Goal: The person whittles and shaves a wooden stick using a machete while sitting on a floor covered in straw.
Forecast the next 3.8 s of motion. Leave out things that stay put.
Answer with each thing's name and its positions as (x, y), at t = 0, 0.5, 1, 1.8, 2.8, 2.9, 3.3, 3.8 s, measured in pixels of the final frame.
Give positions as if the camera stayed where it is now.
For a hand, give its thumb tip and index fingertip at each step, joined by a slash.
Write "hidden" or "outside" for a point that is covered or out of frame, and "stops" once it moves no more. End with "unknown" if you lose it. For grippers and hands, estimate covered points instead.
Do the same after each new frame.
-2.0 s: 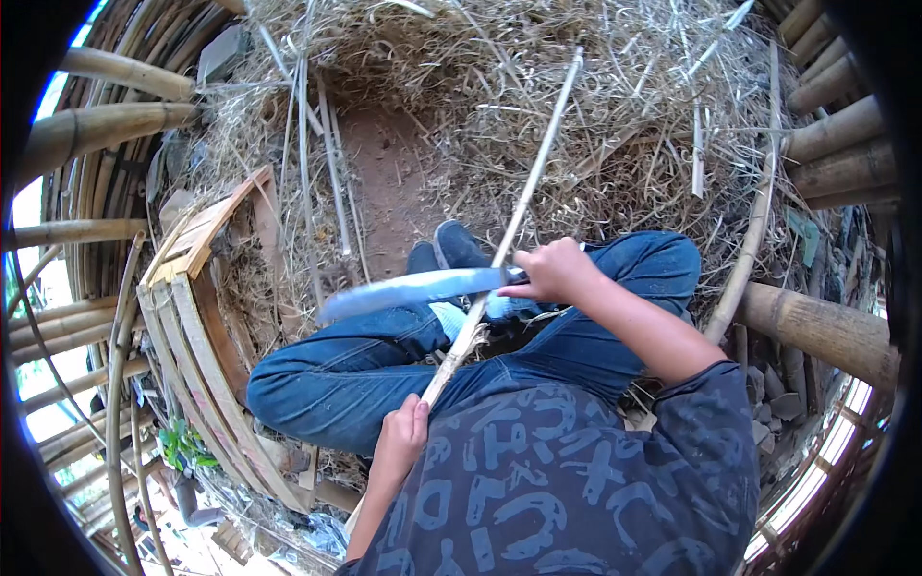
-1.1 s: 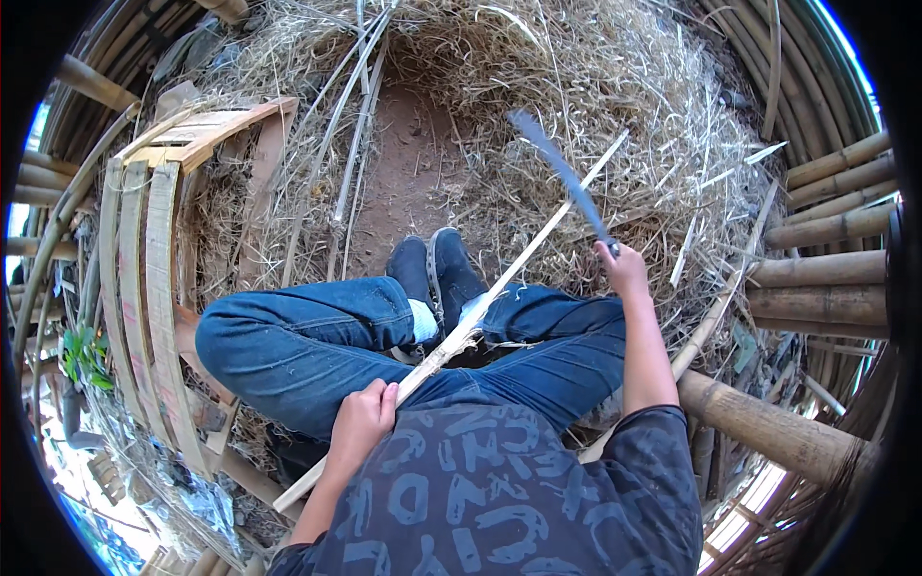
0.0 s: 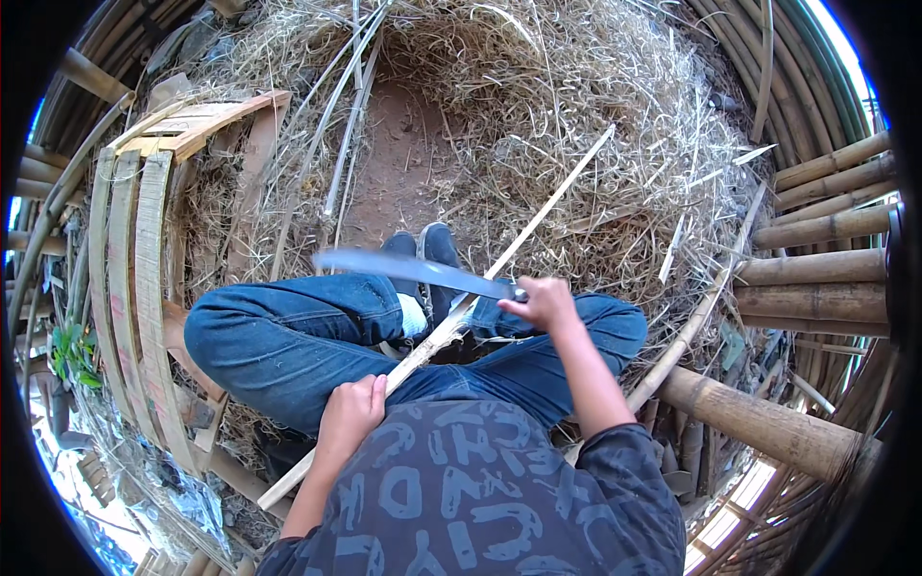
long-bladed machete: (432, 274) (480, 268) (513, 253) (606, 186) (507, 213) (498, 199) (482, 200) (486, 204)
long thin bamboo stick: (455, 317) (452, 319) (451, 321) (446, 318) (444, 299) (437, 291) (442, 297) (443, 297)
right hand: (499, 298)/(527, 290) (532, 293)/(557, 276) (566, 290)/(591, 281) (617, 232)/(624, 254) (558, 251)/(583, 253) (548, 246)/(571, 252) (534, 240)/(561, 245) (539, 242)/(567, 247)

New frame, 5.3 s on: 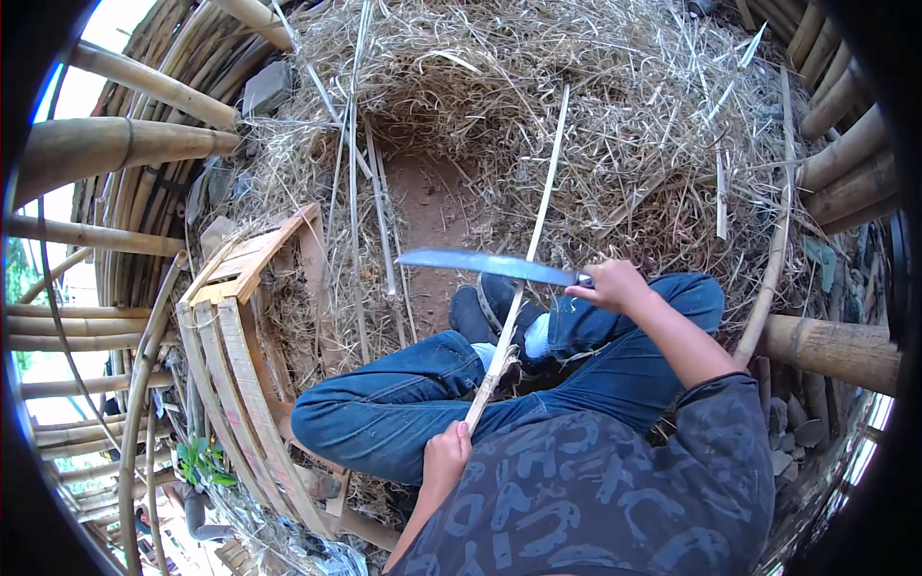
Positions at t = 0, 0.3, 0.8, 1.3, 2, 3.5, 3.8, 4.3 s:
long-bladed machete: (501, 266) (504, 268) (499, 235) (467, 284) (537, 261) (507, 240) (459, 312) (494, 248)
long thin bamboo stick: (507, 331) (508, 328) (493, 326) (506, 351) (502, 358) (496, 344) stops
left hand: (463, 422)/(464, 433) (469, 420)/(465, 433) (465, 432)/(464, 446) (474, 436)/(467, 446) (472, 439)/(466, 447) (470, 428)/(462, 431) stops
right hand: (568, 292)/(592, 282) (564, 286)/(598, 277) (551, 302)/(566, 317) (530, 317)/(564, 310) (601, 285)/(632, 270) (568, 280)/(600, 278) (526, 321)/(560, 296) (549, 295)/(579, 290)

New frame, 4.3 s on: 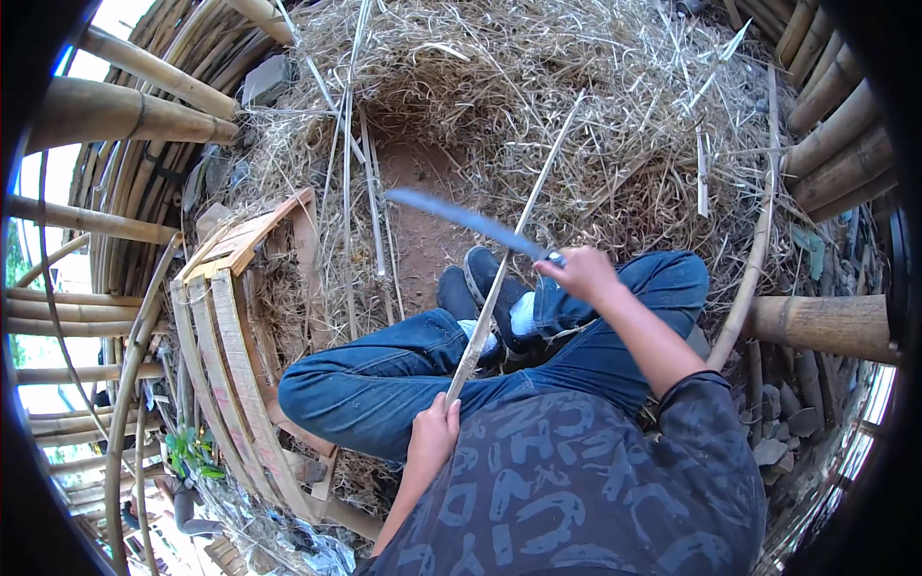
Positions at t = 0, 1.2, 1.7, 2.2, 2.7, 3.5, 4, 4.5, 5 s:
long-bladed machete: (483, 225) (463, 283) (538, 232) (457, 278) (487, 214) (466, 219) (521, 197) (458, 267) (476, 219)
right hand: (536, 269)/(566, 268) (525, 293)/(560, 275) (588, 260)/(622, 251) (527, 282)/(562, 265) (542, 254)/(573, 249) (521, 264)/(554, 264) (574, 224)/(607, 230) (528, 281)/(561, 268) (526, 268)/(555, 270)

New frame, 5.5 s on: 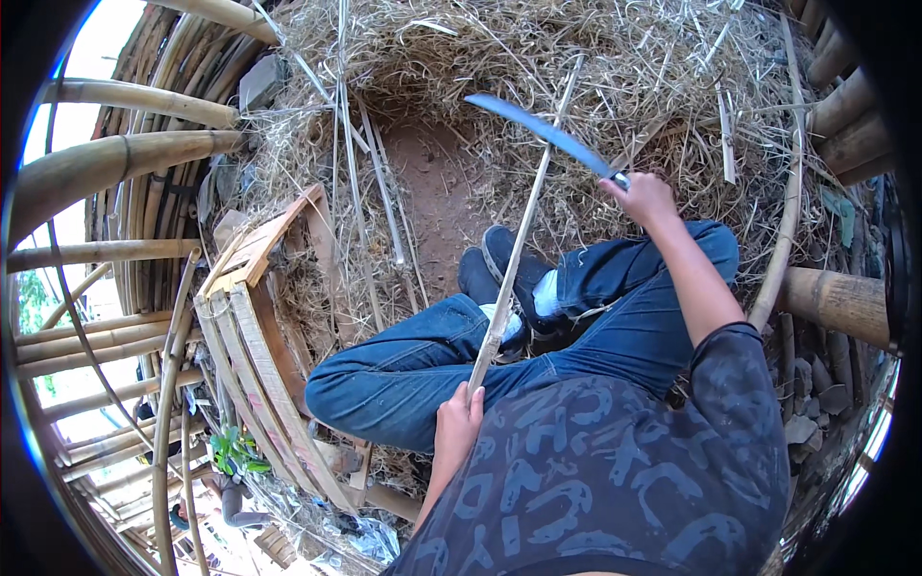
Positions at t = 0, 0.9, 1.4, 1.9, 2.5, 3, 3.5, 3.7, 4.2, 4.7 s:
long-bladed machete: (559, 138) (534, 187) (460, 291) (480, 246) (437, 324) (521, 211) (422, 311) (478, 244) (462, 230) (511, 159)
long thin bamboo stick: (504, 294) (507, 285) (511, 287) (508, 316) (472, 352) (470, 343) stops
left hand: (480, 388)/(473, 392) (477, 389)/(472, 394) (476, 383)/(476, 398) (485, 393)/(479, 401) (439, 437)/(433, 462) (441, 425)/(429, 451) stops
right hand: (600, 185)/(630, 197) (586, 244)/(613, 250) (530, 306)/(561, 278) (547, 299)/(554, 268) (513, 345)/(541, 322) (579, 260)/(609, 249) (502, 317)/(527, 295) (544, 262)/(573, 243) (526, 277)/(556, 265) (567, 203)/(597, 198)

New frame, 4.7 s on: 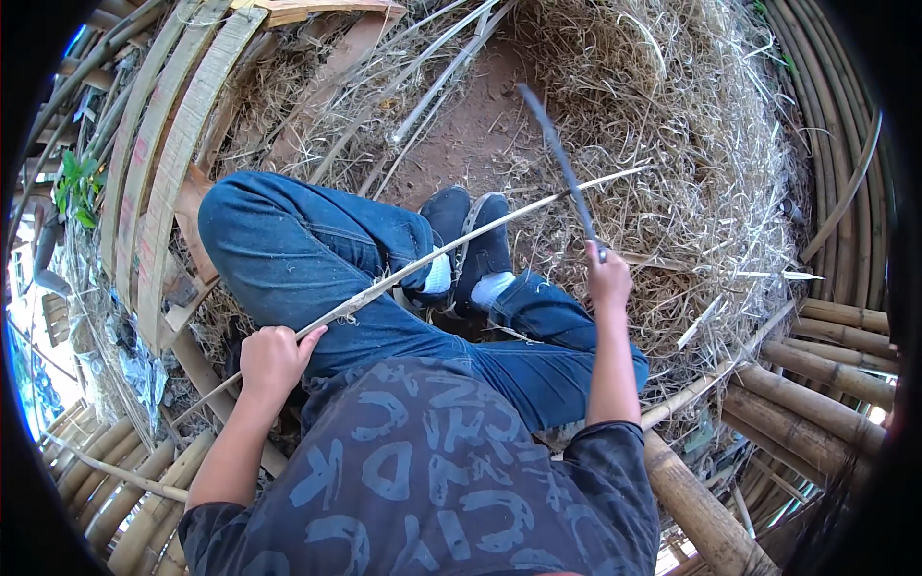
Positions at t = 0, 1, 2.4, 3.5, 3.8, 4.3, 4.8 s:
long-bladed machete: (568, 170) (590, 180) (549, 194) (441, 179) (549, 175) (437, 188) (511, 172)
right hand: (574, 243)/(588, 259) (597, 242)/(605, 266) (561, 261)/(576, 276) (478, 256)/(502, 265) (558, 238)/(565, 255) (490, 253)/(519, 259) (521, 248)/(533, 265)

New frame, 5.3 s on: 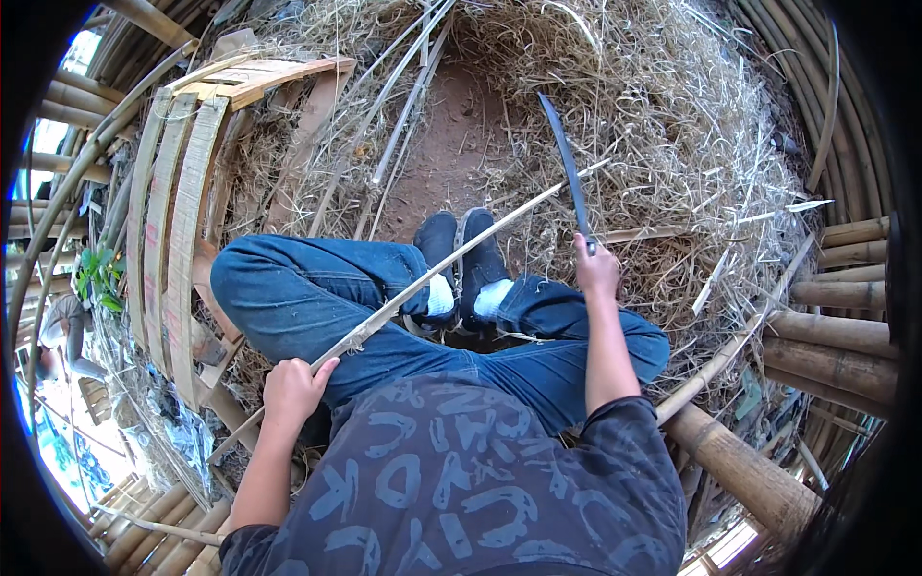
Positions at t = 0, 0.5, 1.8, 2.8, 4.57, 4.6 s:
long-bladed machete: (572, 173) (596, 179) (394, 235) (486, 205) (521, 196) (515, 192)
right hand: (577, 234)/(581, 252) (586, 237)/(594, 258) (447, 295)/(479, 303) (518, 260)/(540, 273) (540, 254)/(558, 268) (535, 253)/(555, 268)

